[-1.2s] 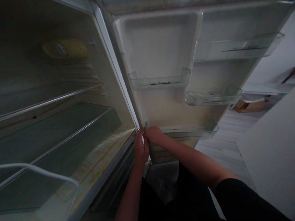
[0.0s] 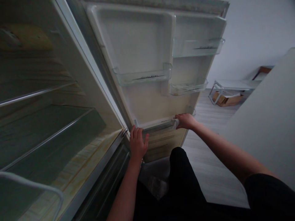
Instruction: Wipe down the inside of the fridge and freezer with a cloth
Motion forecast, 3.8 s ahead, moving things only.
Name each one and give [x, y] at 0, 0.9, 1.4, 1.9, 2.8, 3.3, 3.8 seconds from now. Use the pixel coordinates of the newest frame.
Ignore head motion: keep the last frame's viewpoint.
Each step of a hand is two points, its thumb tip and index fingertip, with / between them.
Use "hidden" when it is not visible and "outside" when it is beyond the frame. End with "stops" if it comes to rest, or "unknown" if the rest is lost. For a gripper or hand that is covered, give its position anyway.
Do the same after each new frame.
white cleaning cloth: [176, 123] [172, 123] [242, 119] [203, 128] [182, 130] [171, 131] [154, 136]
left hand: [147, 134]/[144, 129] [147, 139]/[141, 130] [146, 139]/[139, 132] [145, 140]/[139, 132] [147, 137]/[141, 130] [149, 137]/[143, 129] [146, 138]/[141, 130]
right hand: [177, 128]/[176, 120] [175, 123]/[173, 123] [238, 126]/[239, 122] [204, 128]/[197, 122] unknown

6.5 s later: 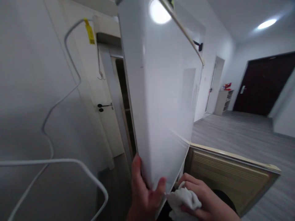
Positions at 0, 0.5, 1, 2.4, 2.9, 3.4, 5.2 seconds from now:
white cleaning cloth: [183, 203] [189, 189] [190, 172] [193, 209] [188, 198] [193, 191] [197, 159]
white fridge door with clear shelves: [166, 98] [147, 95] [156, 141] stops
left hand: [161, 179]/[135, 163] [143, 149]/[120, 136] [154, 152]/[144, 144] [224, 215]/[215, 206] [198, 210]/[198, 202] [184, 177]/[184, 178] [168, 184]/[168, 191]
right hand: [181, 207]/[179, 203] [192, 184]/[189, 187] [195, 160]/[186, 165] [199, 213]/[197, 212] unknown

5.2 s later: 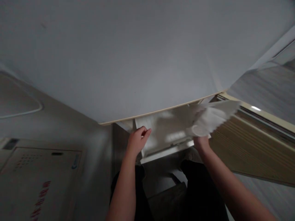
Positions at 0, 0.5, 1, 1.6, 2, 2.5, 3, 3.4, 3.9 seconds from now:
white cleaning cloth: [211, 119] hidden hidden [148, 125] [168, 120] [143, 125] [168, 123] [144, 129] [174, 126]
white plastic freezer drawer: [170, 132] [168, 134] [163, 135] [167, 134] [165, 133] [165, 133] [164, 133] [166, 132] [163, 132]
left hand: [151, 133]/[148, 139] [142, 130]/[140, 138] [142, 130]/[141, 138] [141, 130]/[141, 137] stops

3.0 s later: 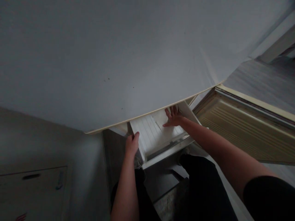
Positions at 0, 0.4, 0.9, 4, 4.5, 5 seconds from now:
white cleaning cloth: [165, 120] [141, 130] [171, 123] [151, 154] [188, 133] [180, 121]
right hand: [163, 126]/[166, 109] [145, 147]/[138, 130] [182, 134]/[169, 116] [148, 160]/[153, 163] [188, 135]/[192, 136] [184, 123]/[182, 124]

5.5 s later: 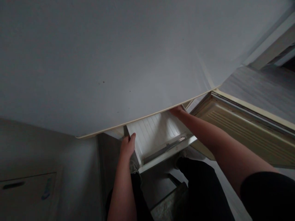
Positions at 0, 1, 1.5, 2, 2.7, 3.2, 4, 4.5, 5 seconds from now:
white cleaning cloth: [177, 123] [177, 121] [181, 126] [186, 131] [143, 160] [158, 153] [181, 142] [189, 141] [150, 163]

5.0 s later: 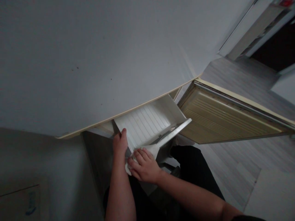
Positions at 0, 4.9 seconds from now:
white cleaning cloth: [144, 155] [167, 129]
white plastic freezer drawer: [150, 126] [140, 113]
left hand: [125, 129]/[127, 136] [155, 129]/[152, 127]
right hand: [131, 172]/[129, 159] [175, 125]/[171, 124]

